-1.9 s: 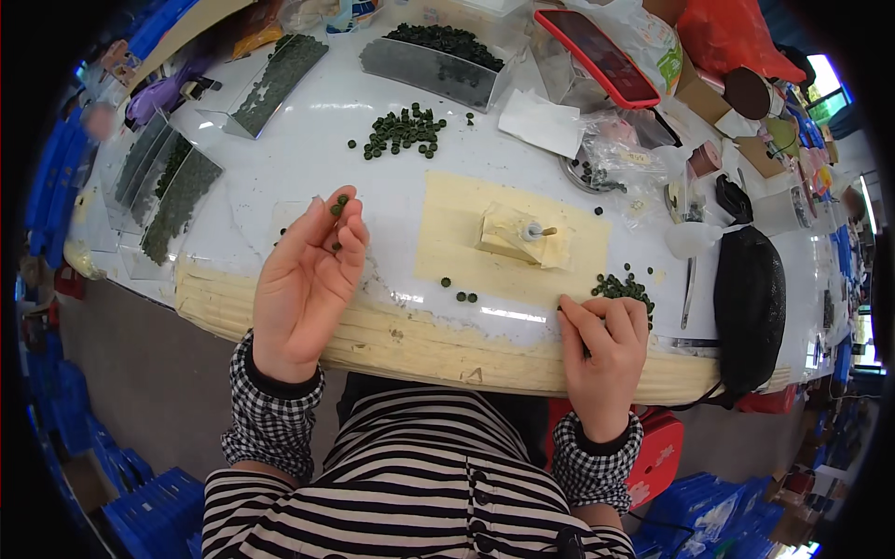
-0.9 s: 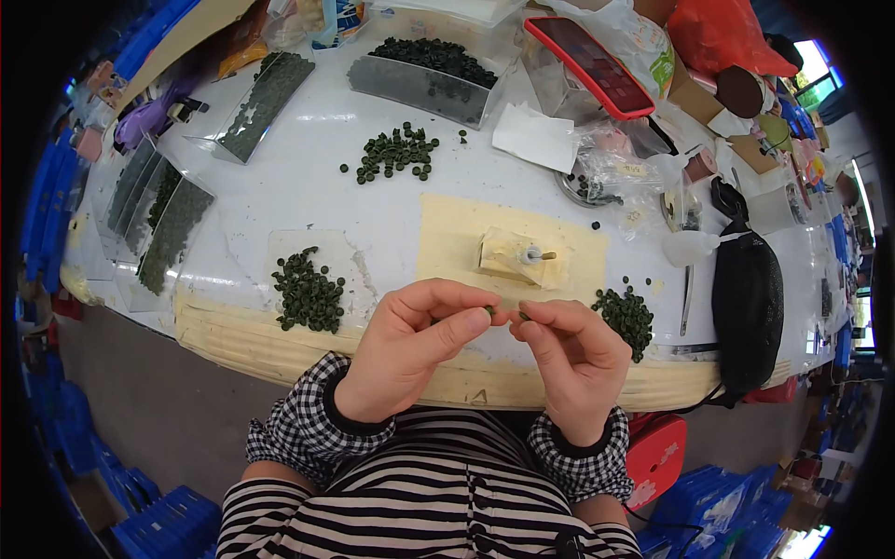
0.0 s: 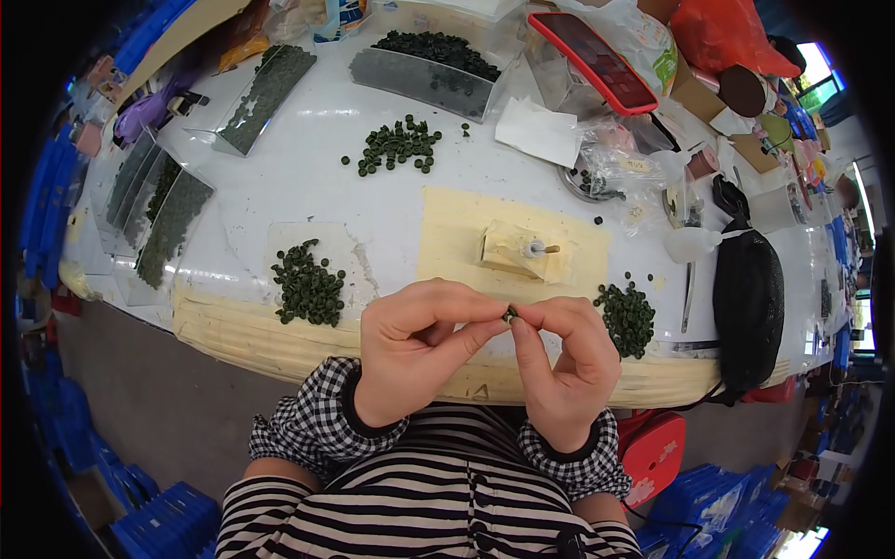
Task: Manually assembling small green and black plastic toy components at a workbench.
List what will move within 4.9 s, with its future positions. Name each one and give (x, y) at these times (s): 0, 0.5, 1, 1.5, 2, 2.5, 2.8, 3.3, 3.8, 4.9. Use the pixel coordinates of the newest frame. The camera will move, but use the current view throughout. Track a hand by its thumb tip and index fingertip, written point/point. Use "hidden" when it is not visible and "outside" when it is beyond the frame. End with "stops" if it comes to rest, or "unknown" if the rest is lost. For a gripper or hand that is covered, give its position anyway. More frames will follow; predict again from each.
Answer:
needle applicator with tan handle: (550, 249) (550, 249) (550, 249) (550, 249) (550, 249) (550, 249) (550, 249) (577, 293) (538, 293) (548, 252)
small dark green plastic wheel: (508, 316) (508, 311) (513, 312) (511, 312) (505, 311) (501, 312) (479, 285) (481, 292) (490, 302) (489, 290)
small green plastic disc: (513, 310) (512, 309) (518, 312) (514, 311) (508, 311) (504, 312) (480, 285) (482, 292) (491, 302) (492, 290)
left hand: (487, 331)/(495, 310) (493, 326)/(499, 302) (493, 324)/(505, 303) (490, 327)/(501, 305) (488, 321)/(502, 300) (480, 324)/(490, 306) (466, 296)/(479, 275) (459, 295)/(483, 278) (467, 303)/(495, 288) (476, 308)/(480, 280)
right hand: (517, 323)/(522, 306) (518, 345)/(518, 310) stops

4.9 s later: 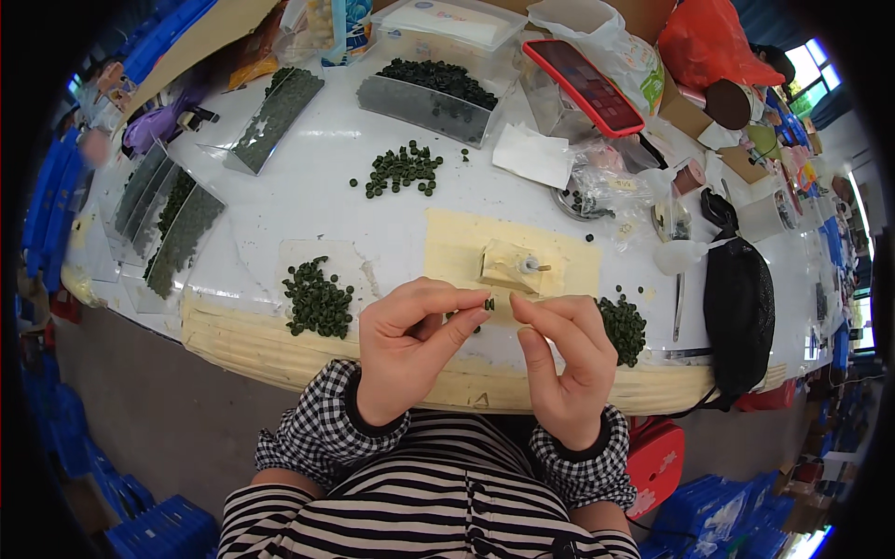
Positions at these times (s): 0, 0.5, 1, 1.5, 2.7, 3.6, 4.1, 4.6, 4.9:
small dark green plastic wheel: (489, 303) (494, 306) (493, 310) (494, 312) (499, 317) (499, 313) (499, 314) (454, 326) (448, 327)
small green plastic disc: (492, 303) (497, 305) (496, 310) (497, 312) (502, 316) (502, 313) (501, 314) (456, 326) (448, 327)
left hand: (477, 320)/(482, 294) (480, 322)/(488, 295) (480, 323)/(483, 299) (480, 326)/(486, 302) (482, 327)/(493, 308) (484, 326)/(491, 306) (482, 326)/(489, 306) (445, 335)/(450, 322) (440, 335)/(441, 320)
right hand: (520, 330)/(521, 296) (504, 341)/(502, 305) (503, 345)/(500, 306) (503, 344)/(501, 309) (507, 347)/(505, 312) (506, 346)/(504, 313) (504, 348)/(503, 311) (581, 361)/(590, 336) (578, 349)/(585, 336)

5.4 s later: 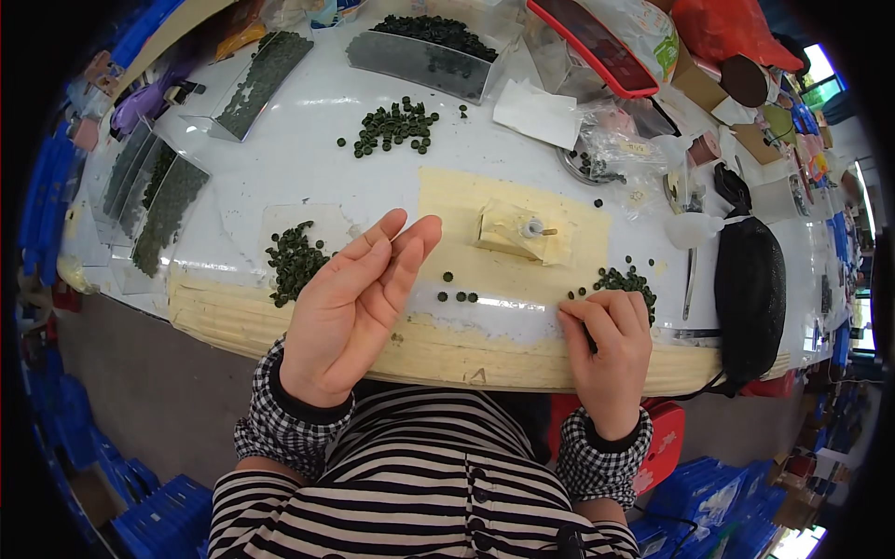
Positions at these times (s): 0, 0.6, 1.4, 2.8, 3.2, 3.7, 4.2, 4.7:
small dark green plastic wheel: hidden hidden (481, 293) (505, 301) stops
small green plastic disc: hidden hidden (531, 318) (513, 300) stops
left hand: (375, 236)/(400, 216) (451, 276)/(485, 263) (464, 300)/(482, 277) (487, 309)/(500, 299) (492, 305)/(500, 292) (495, 311)/(503, 283) stops
right hand: (573, 315)/(578, 308) (559, 315)/(566, 312) (531, 327)/(539, 313) (514, 313)/(521, 297) (514, 312)/(521, 294) (513, 317)/(522, 290) (510, 328)/(513, 298) (511, 330)/(514, 297)

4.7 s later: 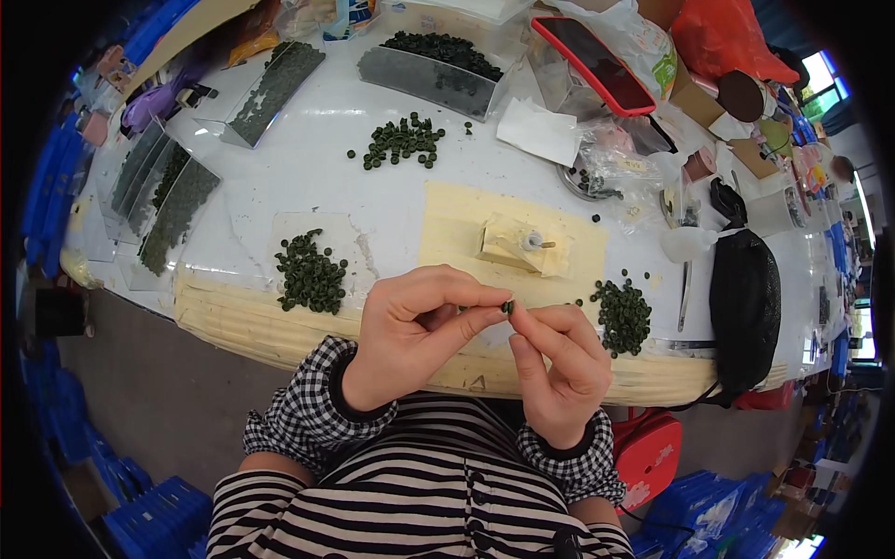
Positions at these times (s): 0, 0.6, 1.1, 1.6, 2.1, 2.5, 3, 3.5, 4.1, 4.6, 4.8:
needle applicator with tan handle: (547, 245) (547, 245) (547, 245) (547, 245) (547, 245) (547, 245) (545, 294) (534, 289) (545, 236) (542, 247) (542, 247)
small dark green plastic wheel: (508, 307) (505, 310) (506, 309) (506, 308) (505, 307) (489, 286) (491, 298) (492, 298) (486, 284) stops
small green plastic disc: (510, 307) (508, 310) (509, 309) (509, 308) (508, 307) (490, 286) (493, 298) (493, 298) (489, 284) stops
left hand: (490, 318)/(503, 293) (487, 324)/(494, 304) (490, 319)/(498, 301) (489, 320)/(499, 299) (483, 322)/(493, 302) (477, 295)/(483, 274) (468, 303)/(484, 290) (469, 299)/(491, 287) (472, 298)/(475, 275) stops
right hand: (510, 338)/(514, 306) (509, 344)/(510, 312) (509, 340)/(512, 307) (508, 340)/(511, 307) (508, 338)/(510, 306) (557, 256)/(567, 232) (573, 287)/(569, 272) (566, 280)/(553, 272) (551, 239)/(562, 234) (512, 322)/(512, 286) (500, 327)/(501, 289)

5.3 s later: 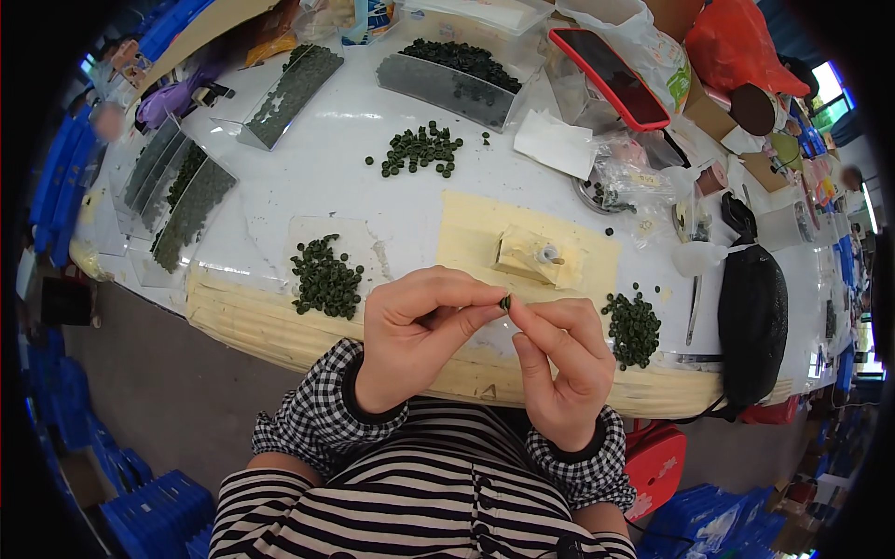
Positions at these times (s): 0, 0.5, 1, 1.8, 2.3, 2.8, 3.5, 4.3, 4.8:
small dark green plastic wheel: (505, 302) (507, 304) (507, 304) (459, 291) (459, 291) (458, 290) (453, 287) hidden hidden
small green plastic disc: (508, 302) (510, 304) (510, 304) (459, 291) (459, 291) (458, 290) (453, 287) hidden hidden
small green plastic disc: hidden hidden hidden hidden hidden hidden (549, 323) (550, 307) (529, 310)
left hand: (491, 315)/(500, 291) (493, 315)/(502, 293) (492, 316)/(501, 292) (378, 256)/(392, 217) (383, 250)/(409, 242) (443, 296)/(446, 279) (429, 273)/(437, 257) (490, 302)/(514, 282) (500, 315)/(516, 289)
right hand: (513, 336)/(513, 299) (512, 339)/(514, 302) (511, 340)/(516, 303) (589, 321)/(594, 312) (578, 324)/(587, 322) (559, 327)/(560, 317) (552, 330)/(554, 314) (550, 322)/(548, 302) (525, 324)/(535, 309)

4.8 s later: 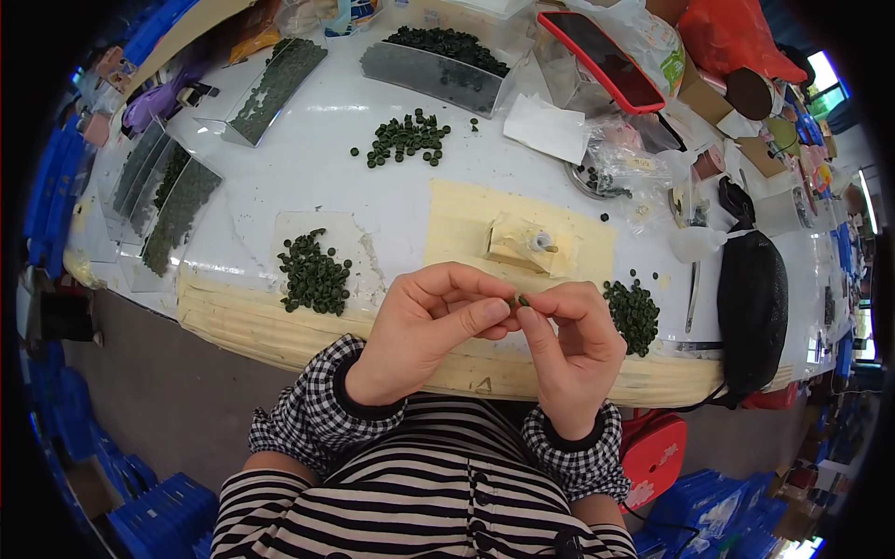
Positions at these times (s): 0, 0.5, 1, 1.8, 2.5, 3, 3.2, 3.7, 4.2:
left hand: (492, 307)/(508, 279) (496, 308)/(516, 288) (503, 320)/(519, 292) (495, 312)/(504, 290) (495, 317)/(506, 295) (498, 322)/(514, 296) (497, 322)/(509, 296) stops
right hand: (519, 315)/(529, 300) (516, 313)/(527, 298) (520, 308)/(529, 297) (514, 315)/(520, 293) (517, 328)/(515, 301) (520, 332)/(521, 306) (516, 333)/(521, 307) (511, 341)/(513, 310) (512, 341)/(514, 310)

